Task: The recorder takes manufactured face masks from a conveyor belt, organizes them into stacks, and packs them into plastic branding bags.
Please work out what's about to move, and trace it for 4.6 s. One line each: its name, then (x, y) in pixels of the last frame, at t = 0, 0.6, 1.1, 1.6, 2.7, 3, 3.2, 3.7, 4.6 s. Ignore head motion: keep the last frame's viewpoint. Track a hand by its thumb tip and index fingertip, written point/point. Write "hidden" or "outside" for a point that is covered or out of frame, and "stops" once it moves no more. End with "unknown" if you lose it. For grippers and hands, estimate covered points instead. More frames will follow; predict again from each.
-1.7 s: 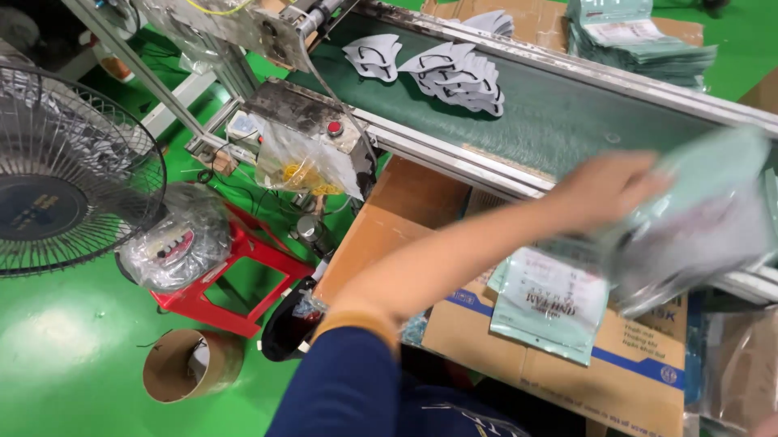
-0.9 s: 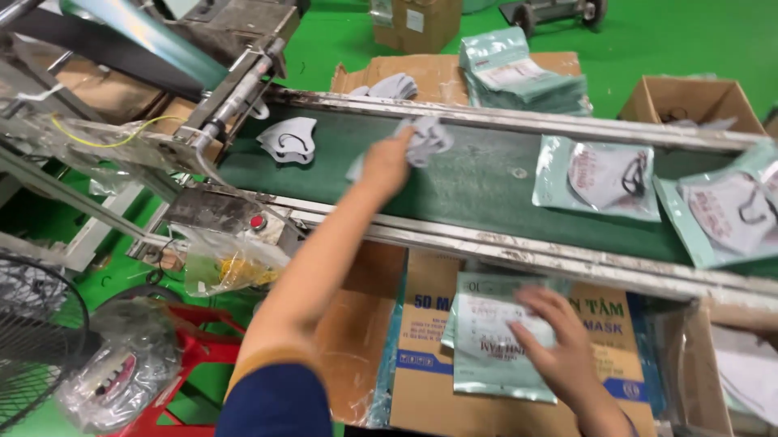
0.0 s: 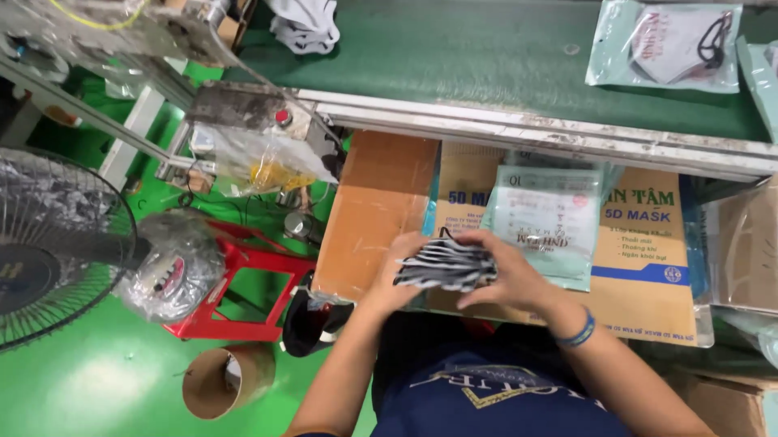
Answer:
stack of grey face masks: (446, 265) (451, 260) (452, 280) (492, 281) (495, 290) (508, 238) (523, 251) (529, 278) (543, 336)
mint-green plastic branding bag: (543, 225) (543, 225) (543, 225) (543, 225) (566, 264) (571, 238) (540, 247) (541, 336) (545, 326)
left hand: (443, 286)/(433, 238) (449, 286)/(451, 257) (444, 284)/(440, 238) (467, 310)/(474, 269) (479, 297)/(493, 278) (491, 260)/(493, 245) (501, 252)/(506, 240) (539, 349)/(554, 339) (509, 319)/(506, 298)
right hand: (463, 294)/(463, 235) (475, 289)/(472, 256) (458, 293)/(457, 254) (499, 303)/(489, 285) (536, 263)/(523, 254) (500, 274)/(500, 233) (487, 299)/(486, 255) (528, 342)/(519, 300) (568, 303)/(557, 290)

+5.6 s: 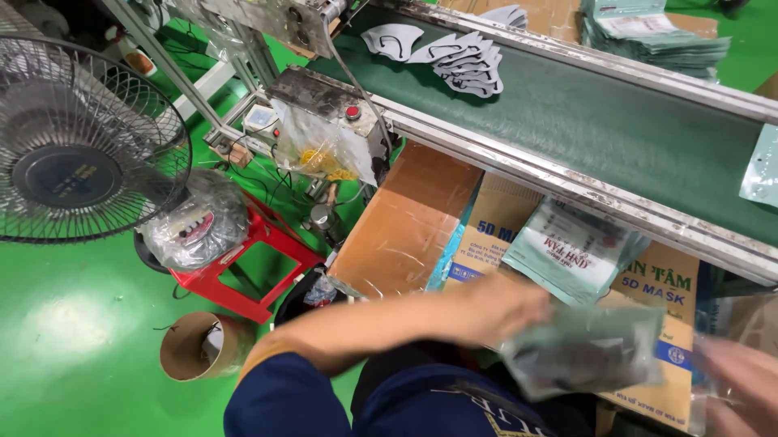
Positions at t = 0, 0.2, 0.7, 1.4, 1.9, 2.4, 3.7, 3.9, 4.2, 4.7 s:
stack of grey face masks: (577, 358) (707, 196) (695, 129) stops
mint-green plastic branding bag: (583, 350) (689, 184) (684, 132) stops
stack of grey face masks: (462, 63) (462, 63) (480, 48) (580, 127) (515, 286) (473, 271) (483, 255) (486, 271) (482, 301) (479, 320)
left hand: (542, 319)/(541, 310) (621, 173)/(620, 168) (499, 99)/(518, 33) (562, 122)/(561, 81) (504, 301)/(504, 244) (464, 294)/(463, 234) (468, 280)/(471, 242) (475, 274)/(470, 220) (474, 243)/(480, 240) (448, 184)/(449, 195)

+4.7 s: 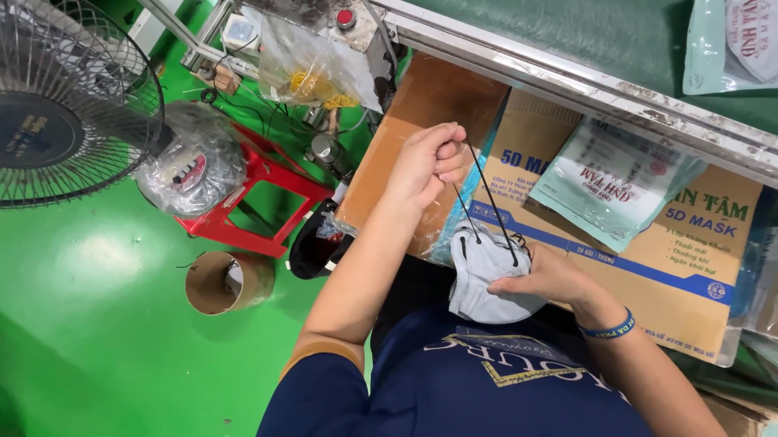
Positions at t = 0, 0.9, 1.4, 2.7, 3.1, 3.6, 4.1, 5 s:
stack of grey face masks: (492, 277) (515, 204) (483, 219) (558, 202) (557, 303) (552, 290) hidden hidden
mint-green plastic branding bag: (608, 182) (608, 182) (610, 181) (604, 198) (565, 297) (559, 285) hidden hidden
stack of grey face masks: outside outside outside outside outside outside outside (542, 268)
left hand: (453, 127)/(455, 140) (488, 225)/(489, 184) (482, 238)/(488, 217) (530, 219)/(543, 207) (543, 286)/(543, 267) (544, 262)/(539, 254) outside (491, 244)/(490, 211)
right hand: (496, 290)/(489, 248) (496, 233)/(502, 206) (594, 224)/(591, 206) (548, 223)/(562, 186) (565, 280)/(564, 266) (590, 272)/(579, 260) outside (526, 306)/(515, 270)

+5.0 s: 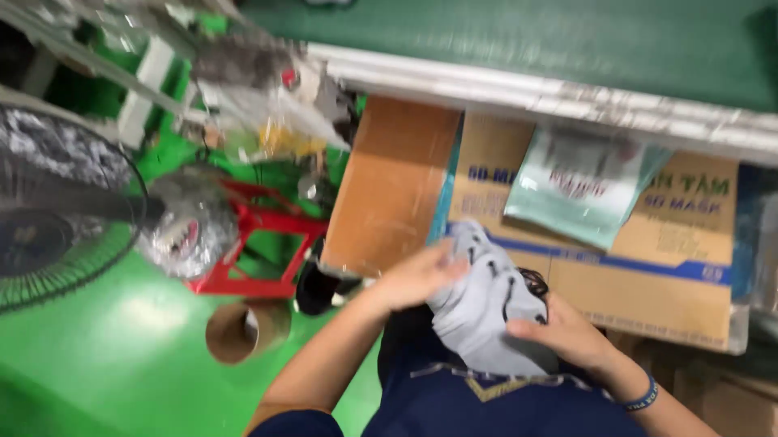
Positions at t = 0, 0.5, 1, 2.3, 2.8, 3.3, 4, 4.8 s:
stack of grey face masks: (486, 297) (461, 264) (481, 260) (475, 314) (460, 326) (484, 286) (488, 266) (530, 293)
left hand: (467, 265)/(467, 230) (456, 277)/(450, 209) (466, 247)/(472, 247) (466, 243)/(473, 243) (391, 165)/(393, 134) (430, 199)/(413, 145) (457, 289)/(459, 247) (530, 294)/(550, 239)
right hand: (512, 322)/(500, 285) (490, 278)/(490, 232) (497, 273)/(486, 246) (492, 314)/(481, 302) (486, 337)/(480, 329) (497, 305)/(491, 289) (474, 305)/(476, 266) (556, 211)/(546, 198)

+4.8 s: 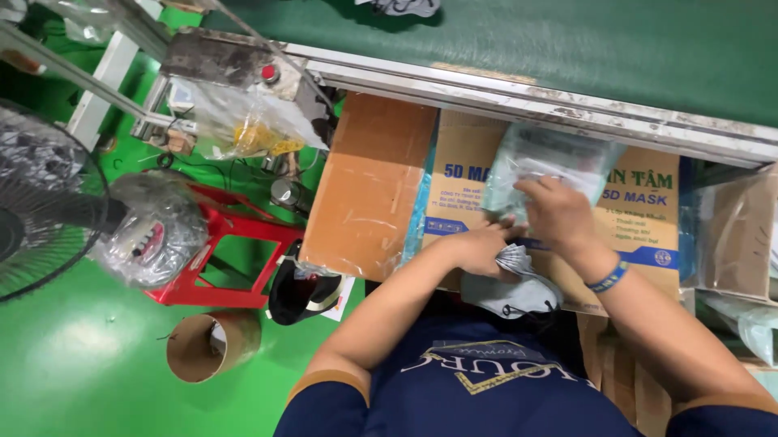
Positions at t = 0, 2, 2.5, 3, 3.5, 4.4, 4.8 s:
stack of grey face masks: (511, 282) (701, 26) (668, 31) stops
mint-green plastic branding bag: (547, 176) (673, 27) (655, 32) stops
stack of grey face masks: (401, 6) (401, 6) outside (480, 209) (445, 258) (440, 227) (435, 251)
left hand: (511, 283)/(527, 230) outside outside (467, 234)/(454, 139) (427, 264)/(426, 241) (428, 254)/(425, 202) (422, 254)/(422, 223)
right hand: (533, 201)/(525, 188) (764, 200)/(744, 197) (588, 172)/(593, 150) (489, 227)/(497, 213) (499, 298)/(477, 281) (463, 273)/(466, 163) (463, 255)/(468, 194)

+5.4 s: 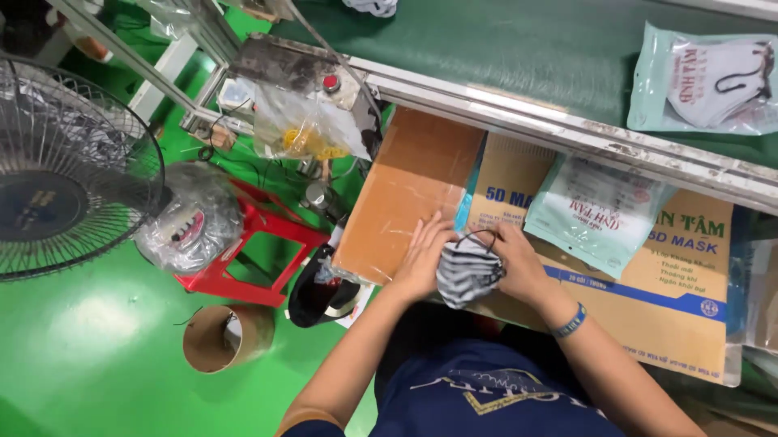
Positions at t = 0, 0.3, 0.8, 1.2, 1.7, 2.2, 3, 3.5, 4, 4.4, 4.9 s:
stack of grey face masks: (469, 269) (514, 228) (476, 272) (515, 334) (507, 335) (508, 333) (529, 236) (535, 223) (581, 339) (581, 342) (662, 274)
mint-green plastic branding bag: (593, 215) (593, 215) (574, 214) (548, 226) (543, 223) (546, 215) (595, 236) (570, 215) (578, 332) (575, 331) (653, 257)
left hand: (454, 258)/(454, 230) (467, 288)/(468, 206) (454, 267)/(464, 243) (472, 323)/(497, 313) (476, 324)/(507, 308) (479, 323)/(504, 303) (512, 240)/(512, 220) (518, 253)/(523, 233) (543, 326)/(544, 303) (542, 305)/(544, 295) (551, 211)/(551, 190)
right hand: (480, 269)/(473, 235) (486, 271)/(485, 252) (566, 237)/(590, 204) (535, 274)/(539, 258) (541, 278)/(538, 262) (541, 272)/(543, 256) (523, 263)/(531, 224) (513, 276)/(524, 232) (569, 316)/(566, 305) (584, 312)/(574, 294) (680, 262)/(665, 250)

